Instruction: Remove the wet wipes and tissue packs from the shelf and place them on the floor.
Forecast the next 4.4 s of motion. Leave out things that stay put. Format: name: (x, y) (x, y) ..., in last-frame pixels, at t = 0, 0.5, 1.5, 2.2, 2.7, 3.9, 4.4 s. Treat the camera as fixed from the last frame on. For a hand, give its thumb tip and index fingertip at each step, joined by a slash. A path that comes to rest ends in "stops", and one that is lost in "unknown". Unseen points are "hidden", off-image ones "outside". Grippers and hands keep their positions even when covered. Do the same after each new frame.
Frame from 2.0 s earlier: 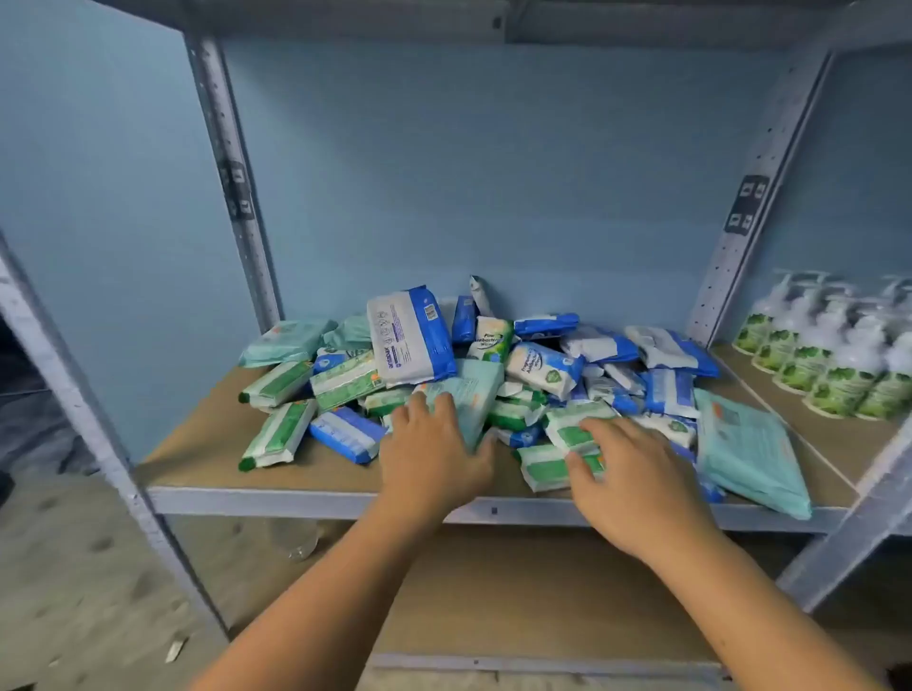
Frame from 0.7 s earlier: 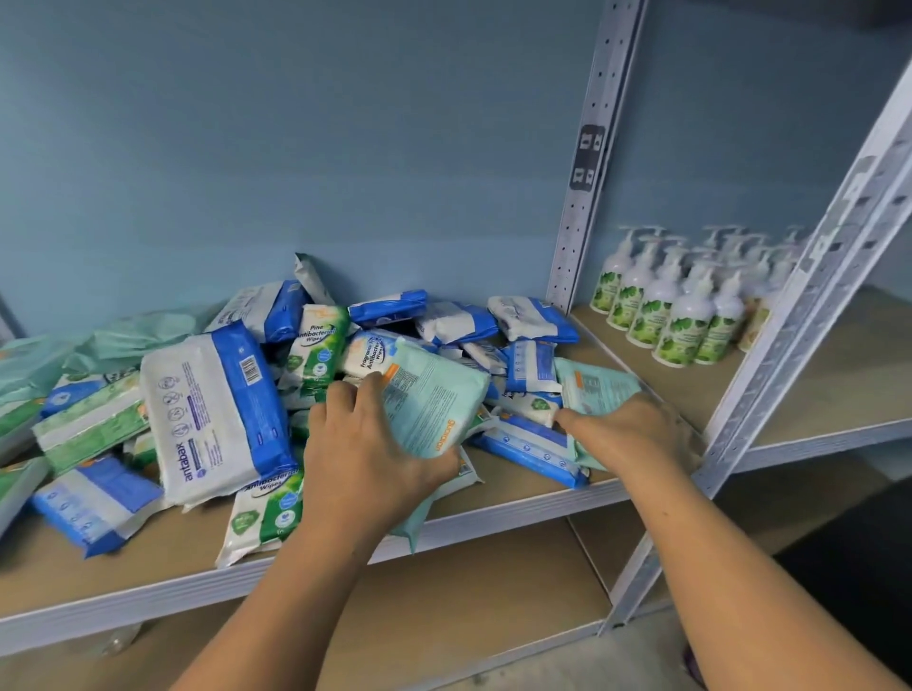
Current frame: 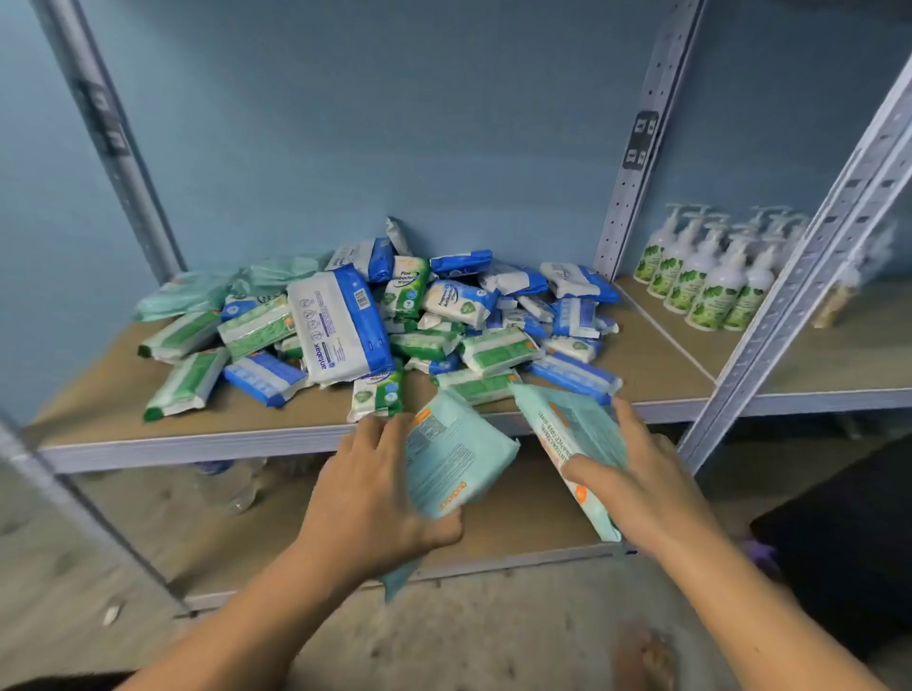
teal wet wipes pack: (445, 463) (395, 686) outside outside stops
teal wet wipes pack: (577, 445) (494, 652) (465, 680) (468, 663) stops
small green and white wipes pack: (376, 395) (376, 395) (376, 395) (376, 395) (376, 395) (416, 355) (436, 340)
left hand: (462, 521)/(419, 427) (415, 690)/(363, 662) (391, 655)/(367, 620) (377, 427)/(370, 399) (418, 383)/(391, 376) (392, 387)/(411, 325) (423, 364)/(426, 314)
right hand: (574, 464)/(616, 395) (474, 680)/(504, 639) (465, 640)/(478, 590) (468, 412)/(473, 388) (478, 409)/(454, 355) (493, 352)/(499, 329) (502, 369)/(497, 321)

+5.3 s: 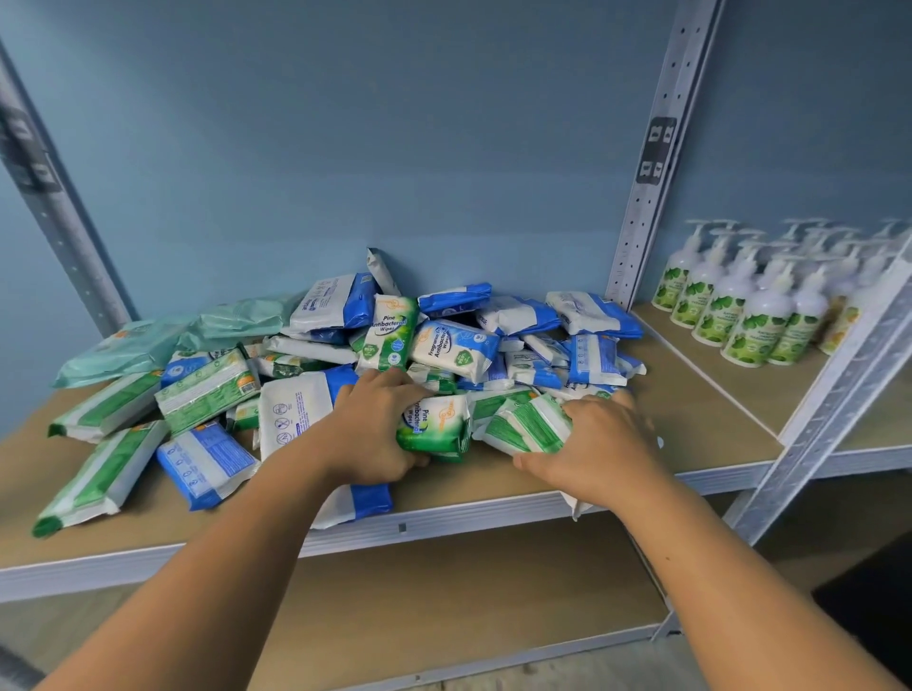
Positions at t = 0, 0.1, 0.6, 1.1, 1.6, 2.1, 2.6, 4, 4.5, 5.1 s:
teal wet wipes pack: (249, 316) (249, 316) (249, 316) (249, 316) (249, 316) (249, 316) (249, 316) (249, 316) (264, 315) (284, 318)
large white and blue wipes pack: (311, 430) (311, 430) (311, 430) (311, 430) (311, 430) (311, 430) (311, 430) (300, 431) (345, 362) (351, 360)
small green and white wipes pack: (433, 425) (436, 412) (435, 429) outside outside outside outside hidden hidden hidden
small green and white wipes pack: (445, 450) (452, 440) (454, 500) outside outside outside stops
small green and white wipes pack: (539, 423) (542, 419) (555, 445) outside outside outside outside hidden hidden hidden
small green and white wipes pack: (502, 425) (503, 422) (514, 448) outside outside outside stops
left hand: (429, 461)/(436, 393) (443, 455)/(434, 393) (491, 481)/(423, 459) outside outside outside outside (175, 452)/(186, 415) (247, 321)/(216, 298) (300, 306)/(253, 304)
right hand: (513, 453)/(558, 435) (513, 450)/(561, 434) (521, 490)/(577, 468) outside outside outside outside (238, 465)/(329, 365) (309, 392)/(362, 319) (309, 388)/(365, 329)

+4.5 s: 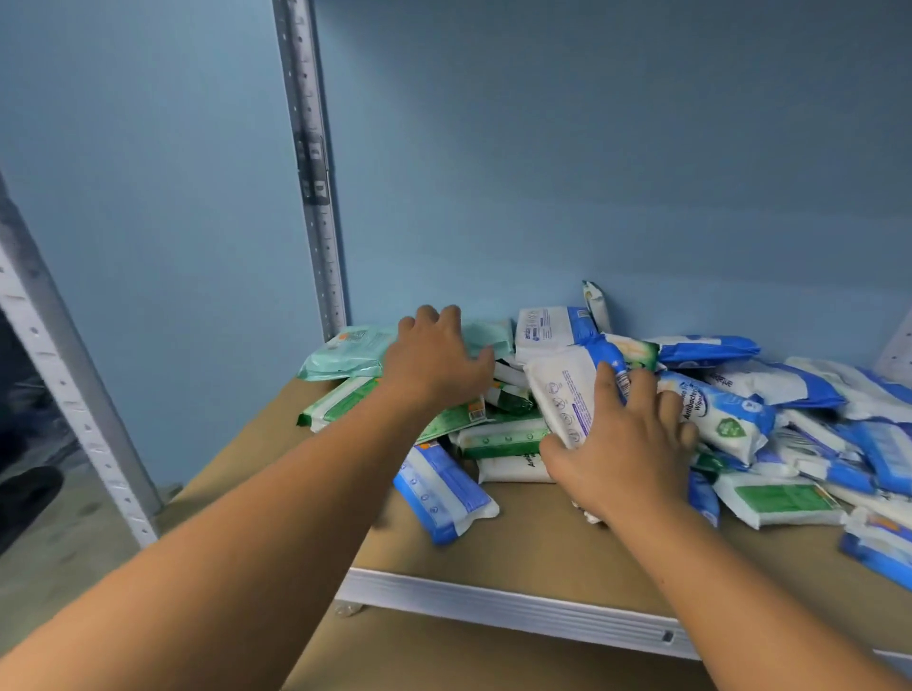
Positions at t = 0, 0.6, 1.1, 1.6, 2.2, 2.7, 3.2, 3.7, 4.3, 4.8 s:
teal wet wipes pack: (482, 339) (488, 344) (502, 298) (526, 580) outside outside outside outside stops
large white and blue wipes pack: (581, 406) (577, 405) (585, 419) (724, 615) outside outside outside outside stops
small white and blue wipes pack: (698, 496) (698, 496) (698, 496) (698, 496) (698, 496) (698, 496) (698, 496) (698, 496) (698, 496) (670, 490)
left hand: (488, 344)/(454, 316) (527, 335)/(471, 326) (542, 335)/(472, 288) outside outside outside outside outside (459, 538)/(444, 478) (492, 497)/(477, 468)
right hand: (547, 434)/(610, 361) (543, 428)/(605, 372) (561, 445)/(614, 385) outside outside outside outside outside (667, 561)/(672, 527) (637, 501)/(673, 497)

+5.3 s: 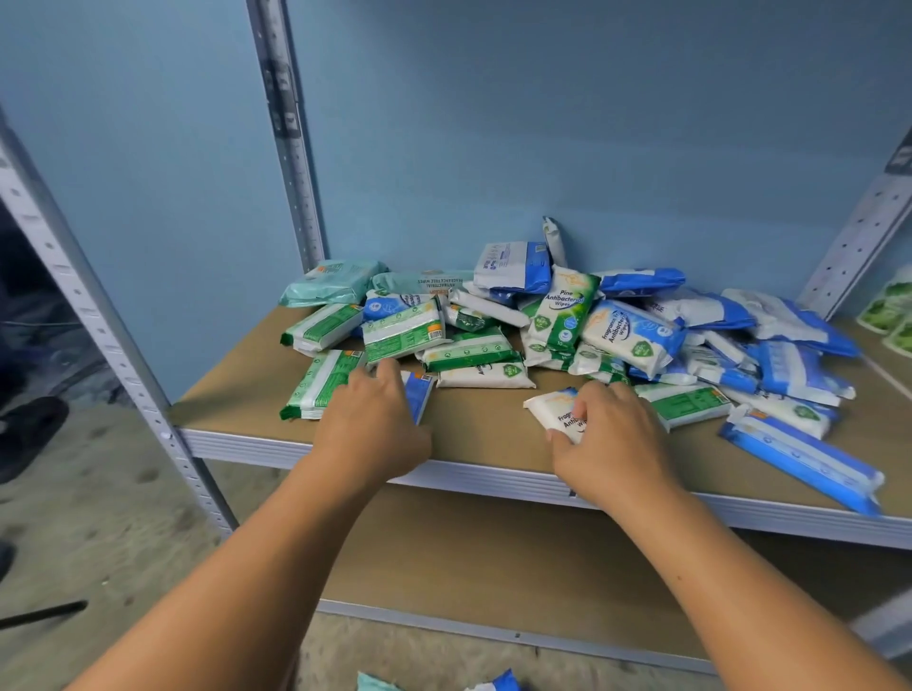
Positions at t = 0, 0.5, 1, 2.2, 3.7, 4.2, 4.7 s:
small blue wipes pack: (410, 396) (359, 362) (342, 366) (444, 549) (448, 664) outside outside
small green and white wipes pack: (319, 383) hidden hidden (451, 573) (467, 649) (460, 666) (460, 666)
small white and blue wipes pack: (559, 413) (521, 386) (484, 368) (571, 594) (558, 686) outside outside
small green and white wipes pack: (484, 375) (484, 375) (484, 375) (590, 650) (545, 674) (570, 685) (570, 685)
left hand: (417, 426)/(394, 390) (364, 392)/(346, 372) (358, 389)/(310, 368) (416, 563)/(430, 509) outside/(425, 659) outside/(417, 682) (506, 638)/(498, 596)
right hand: (551, 427)/(578, 407) (512, 407)/(530, 383) (474, 390)/(510, 334) (557, 634)/(602, 620) outside/(580, 690) outside (610, 662)/(628, 669)

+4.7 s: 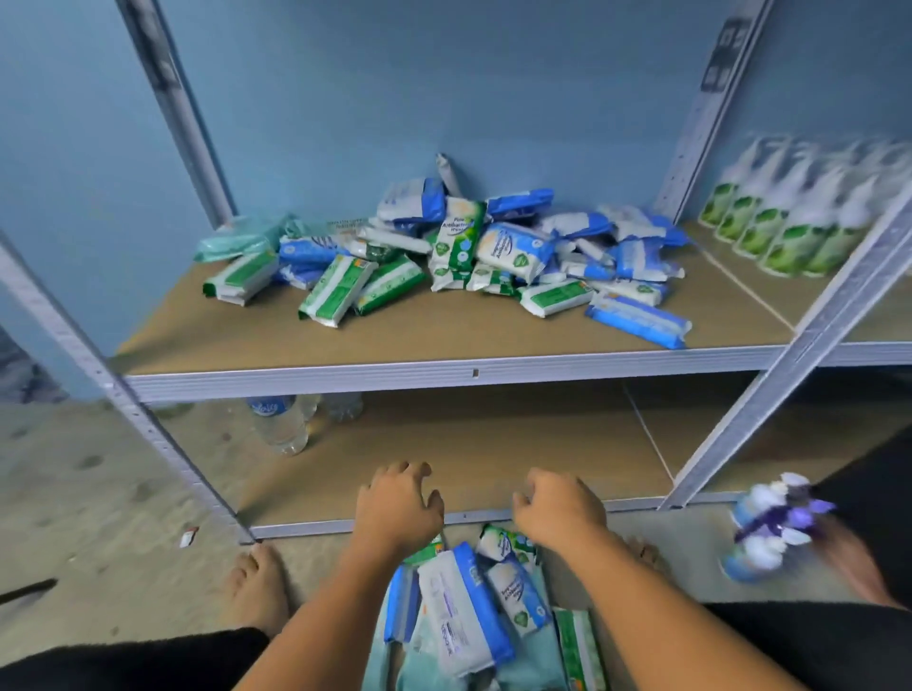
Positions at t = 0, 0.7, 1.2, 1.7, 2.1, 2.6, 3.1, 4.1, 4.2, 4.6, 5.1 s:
small green and white wipes pack: (556, 296) (556, 296) (574, 294) (547, 321) (488, 270) (499, 274) (456, 290) (397, 304) (400, 303) (539, 494) (530, 566)
long blue wipes pack: (638, 321) (638, 321) (618, 318) (618, 324) (602, 265) (581, 256) (600, 295) (633, 340) (642, 362) (636, 489) (610, 564)
small white and blue wipes pack: hidden hidden hidden hidden hidden hidden (585, 275) (610, 323) (620, 341) (620, 473) (595, 558)
left hand: (439, 490)/(432, 468) (535, 345)/(543, 333) (576, 313)/(561, 284) (551, 336)/(532, 299) (504, 283)/(475, 266) (519, 281)/(472, 261) (450, 306)/(433, 284) (396, 333)/(358, 315) (404, 333)/(361, 313) (525, 513)/(510, 471) (528, 584)/(511, 542)
right hand: (517, 490)/(531, 494) (634, 327)/(633, 315) (618, 322)/(641, 312) (620, 334)/(638, 330) (587, 276)/(611, 285) (564, 264)/(596, 269) (588, 318)/(619, 305) (604, 354)/(647, 366) (612, 374)/(654, 389) (615, 501)/(650, 509) (601, 581)/(628, 575)

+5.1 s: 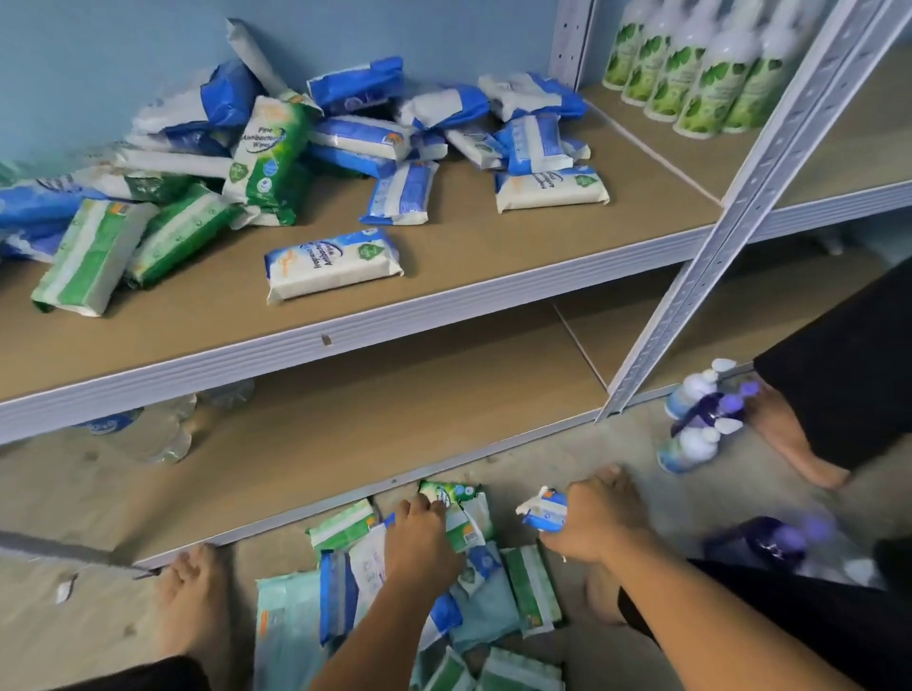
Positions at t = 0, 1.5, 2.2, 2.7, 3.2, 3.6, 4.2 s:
long blue wipes pack: (546, 511) (537, 573) stops
small white and blue wipes pack: (530, 507) (527, 491) hidden hidden hidden (511, 521) (511, 521)
small green and white wipes pack: (94, 255) (94, 255) (94, 255) (72, 236) (72, 246) (149, 429) outside
small white and blue wipes pack: (332, 264) (332, 264) (332, 264) (301, 255) (277, 248) (321, 376) (460, 662)
left hand: (463, 549)/(442, 505) (456, 500)/(437, 456) (107, 391)/(117, 342) (75, 251)/(10, 206) (91, 264)/(39, 266) (180, 450)/(130, 430) outside/(361, 679)
right hand: (539, 532)/(567, 515) (520, 507)/(531, 472) (344, 322)/(337, 286) (281, 268)/(309, 253) (274, 268)/(304, 261) (316, 414)/(362, 381) outside/(479, 640)

